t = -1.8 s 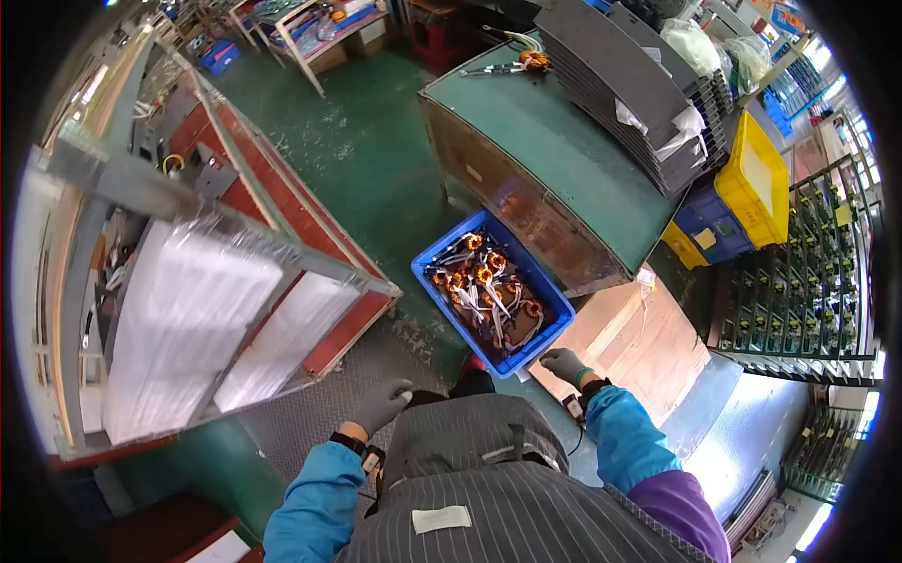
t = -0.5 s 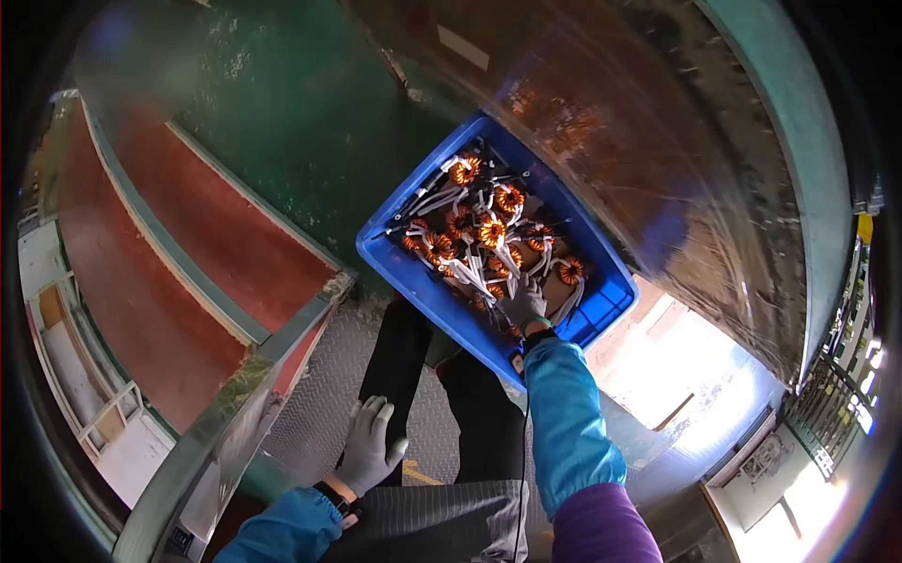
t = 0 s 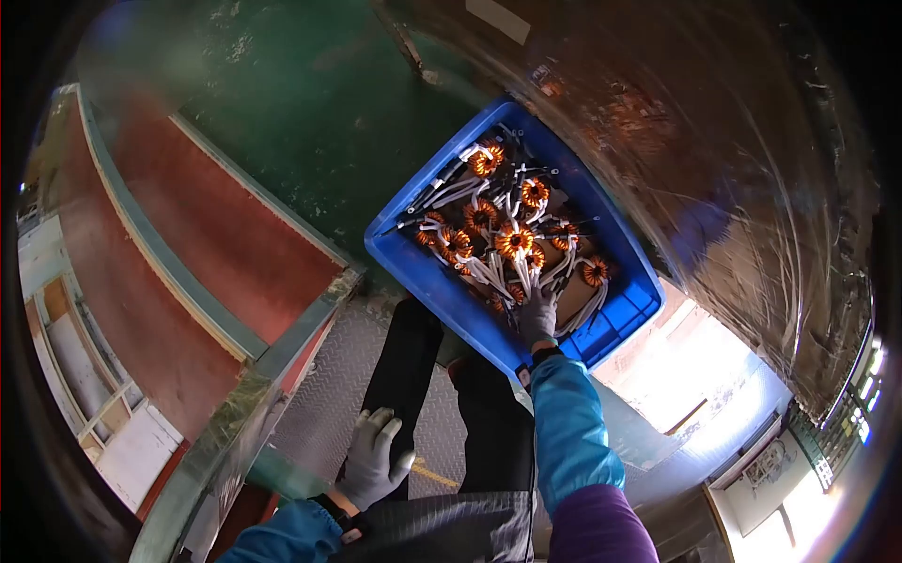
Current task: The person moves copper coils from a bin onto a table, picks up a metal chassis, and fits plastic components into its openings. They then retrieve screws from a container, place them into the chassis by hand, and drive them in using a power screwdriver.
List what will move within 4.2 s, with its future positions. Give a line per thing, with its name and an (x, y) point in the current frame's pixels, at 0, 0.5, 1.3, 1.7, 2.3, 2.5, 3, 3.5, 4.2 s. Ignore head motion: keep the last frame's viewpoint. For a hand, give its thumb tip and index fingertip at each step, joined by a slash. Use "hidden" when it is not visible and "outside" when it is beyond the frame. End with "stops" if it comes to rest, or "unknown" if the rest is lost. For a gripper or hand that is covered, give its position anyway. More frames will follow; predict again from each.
bunch of copper coils with white leads: (500, 251) (496, 250) (507, 322) (480, 510) hidden hidden hidden hidden hidden
bunch of copper coils with white leads: (488, 187) (488, 187) (488, 187) (488, 187) (488, 187) (488, 187) (488, 187) (488, 187) (478, 205)
left hand: (416, 453)/(398, 421) (413, 452)/(396, 423) (436, 429)/(422, 403) (414, 505)/(512, 485) unknown
right hand: (525, 301)/(540, 280) (492, 306)/(539, 284) (538, 425)/(560, 377) outside unknown

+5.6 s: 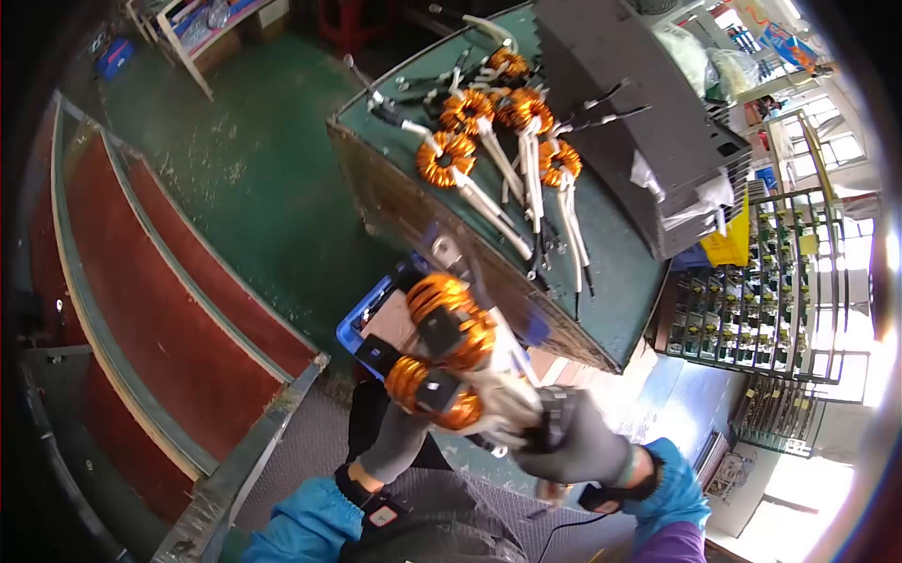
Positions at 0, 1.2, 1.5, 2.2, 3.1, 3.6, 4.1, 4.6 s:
bunch of copper coils with white leads: (458, 359) (529, 176) stops
bunch of three copper coils: (451, 371) (451, 371) (451, 371) (451, 371) (451, 373) (487, 429) (640, 384) (617, 260)
left hand: (446, 411)/(439, 378) (525, 199)/(507, 154) (476, 233)/(461, 205) (387, 436)/(384, 419) (379, 432)/(374, 417) (402, 444)/(396, 427) (615, 394)/(619, 344) (464, 362)/(466, 340)
right hand: (515, 455)/(537, 439) (533, 397)/(530, 382) (517, 423)/(513, 414) (460, 382)/(471, 371) (453, 369)/(454, 370) (505, 427)/(503, 429) (732, 392)/(725, 394) (634, 312)/(628, 298)

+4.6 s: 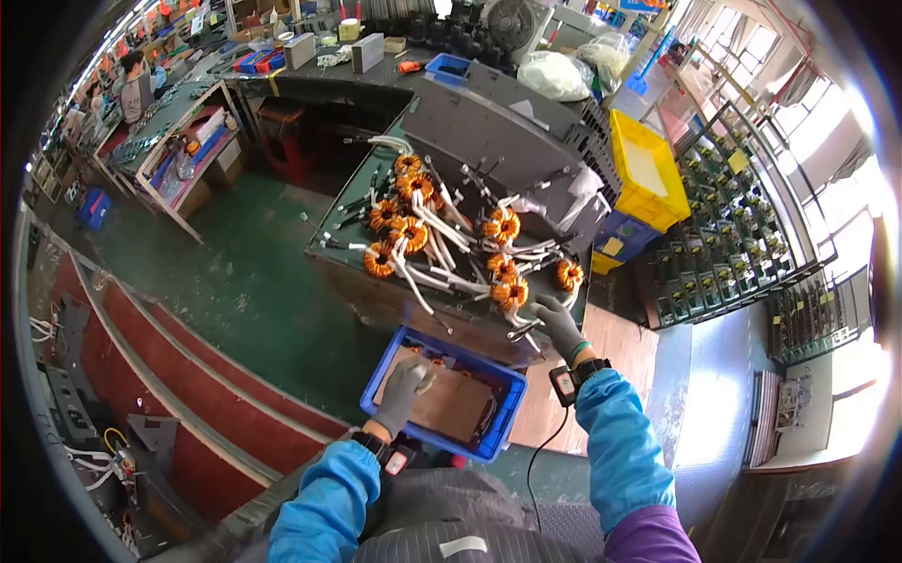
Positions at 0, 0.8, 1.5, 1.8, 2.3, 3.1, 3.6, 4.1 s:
left hand: (422, 370)/(424, 359) (357, 456)/(357, 447) (290, 307)/(290, 310) (252, 288)/(254, 293) (331, 192)/(333, 193) (302, 197)/(306, 200) (204, 209)/(204, 216) (252, 127)/(257, 129)
right hand: (534, 302)/(536, 295) (584, 438)/(577, 434) (424, 296)/(446, 272) (423, 282)/(440, 281) (427, 275)/(440, 268) (433, 271)/(438, 269) (407, 257)/(415, 250) (328, 138)/(335, 137)

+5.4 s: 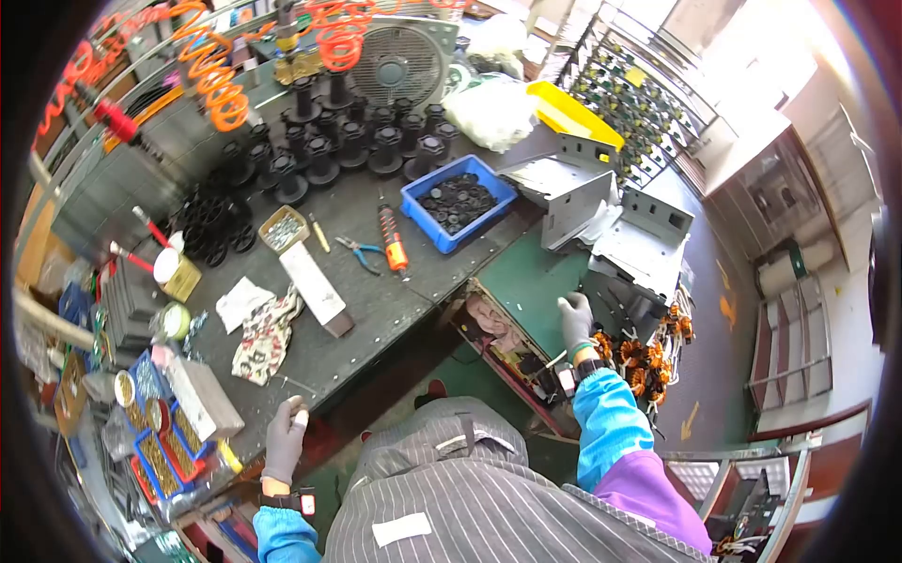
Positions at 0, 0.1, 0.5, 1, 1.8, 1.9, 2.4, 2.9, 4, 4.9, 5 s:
gray metal chassis: (564, 186) (564, 186) (564, 186) (559, 177) (555, 159) (551, 155) (542, 188) (536, 174) (292, 308) (280, 285) (280, 285)
white foam sheet: hidden hidden hidden hidden hidden hidden hidden hidden (542, 152) (564, 161) (565, 155)
left hand: (302, 414)/(300, 401) (300, 394)/(297, 379) (338, 275)/(341, 263) (423, 189)/(431, 191) (500, 178)/(510, 191) (517, 168)/(530, 181) (532, 194)/(538, 193) (508, 166)/(514, 168) (228, 398)/(226, 391) (385, 123)/(385, 122) (436, 121)/(438, 114)
right hand: (561, 299)/(570, 294) (557, 272)/(565, 266) (543, 204)/(550, 193) (545, 200)/(549, 191) (548, 173)/(552, 169) (548, 169)/(552, 166) (603, 153)/(613, 147) (613, 138)/(616, 143) (375, 291)/(374, 272) (572, 180)/(590, 157) (576, 175)/(586, 148)

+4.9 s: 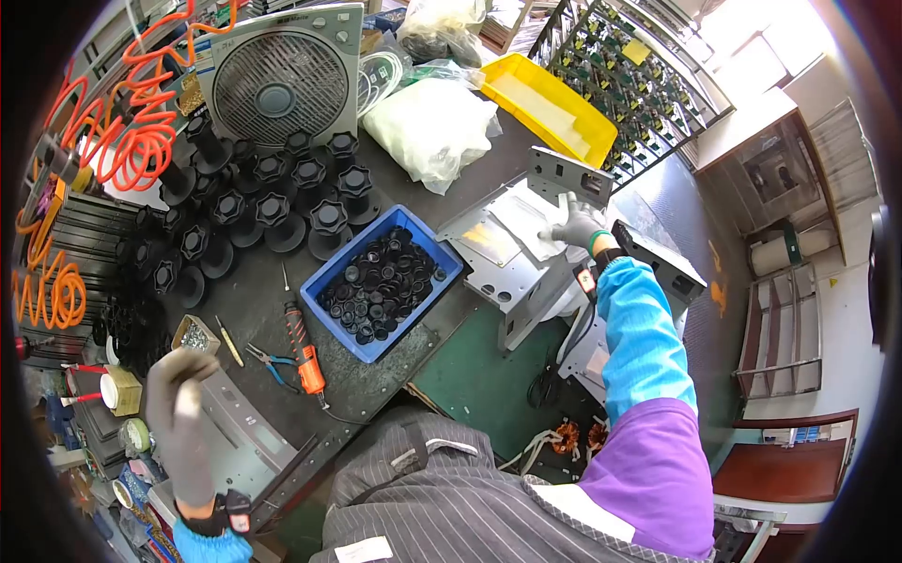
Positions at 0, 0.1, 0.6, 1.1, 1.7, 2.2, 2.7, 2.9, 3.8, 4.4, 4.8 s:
white foam sheet: (533, 221) (535, 216) (602, 169) (483, 150) (412, 110) hidden hidden hidden hidden hidden hidden
left hand: (179, 383)/(185, 352) (248, 341)/(255, 310) (392, 202)/(395, 181) (460, 190)/(449, 163) (417, 164)/(416, 151) (419, 162)/(426, 163) (433, 179)/(423, 159) (431, 214)/(415, 188) (203, 530)/(202, 515) (240, 539)/(243, 528) (246, 540)/(251, 530)
right hand: (545, 237)/(574, 195) (551, 232)/(569, 183) (620, 185)/(608, 164) (500, 162)/(494, 160) (426, 140)/(416, 130) (429, 159)/(416, 148) (472, 154)/(456, 143) (492, 182)/(488, 184) (350, 313)/(351, 300) (348, 315)/(349, 307) (349, 326)/(341, 312)

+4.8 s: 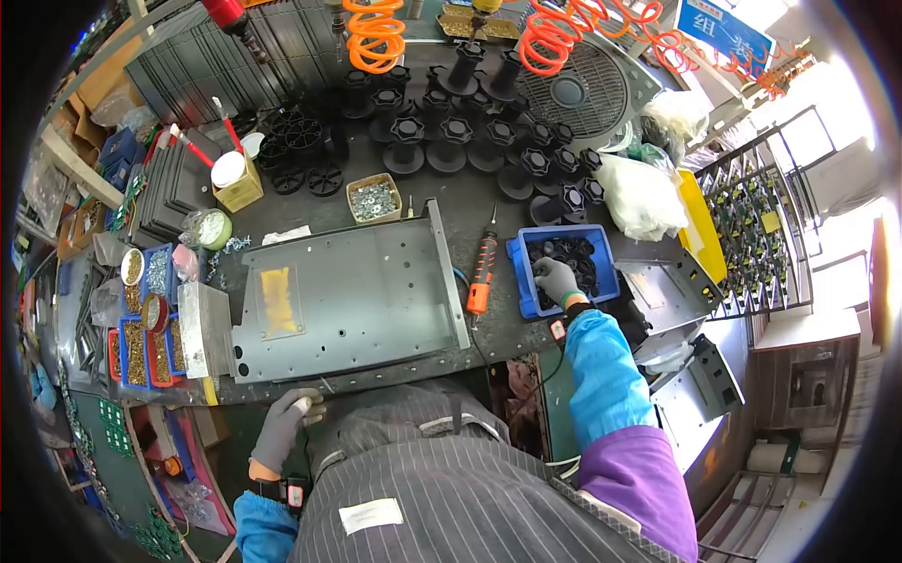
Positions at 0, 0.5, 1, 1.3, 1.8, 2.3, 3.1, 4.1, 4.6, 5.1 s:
small black plastic grommets: hidden hidden hidden hidden hidden (534, 242) (232, 356) (233, 350) (235, 340) (232, 361)
left hand: (304, 403)/(317, 396) (322, 378)/(338, 375) (300, 384)/(317, 380) (297, 402)/(308, 394) (307, 405)/(317, 397) (232, 403)/(237, 392) (218, 361)/(232, 352) (224, 357)/(237, 354) (235, 349)/(242, 362) (226, 364)/(241, 375)
right hand: (536, 280)/(535, 267) (531, 275)/(528, 266) (540, 276)/(541, 275) (546, 268)/(542, 261) (541, 288)/(537, 277) (530, 247)/(529, 235) (236, 362)/(230, 345) (240, 357)/(239, 345) (248, 351)/(236, 336) (238, 371)/(234, 361)

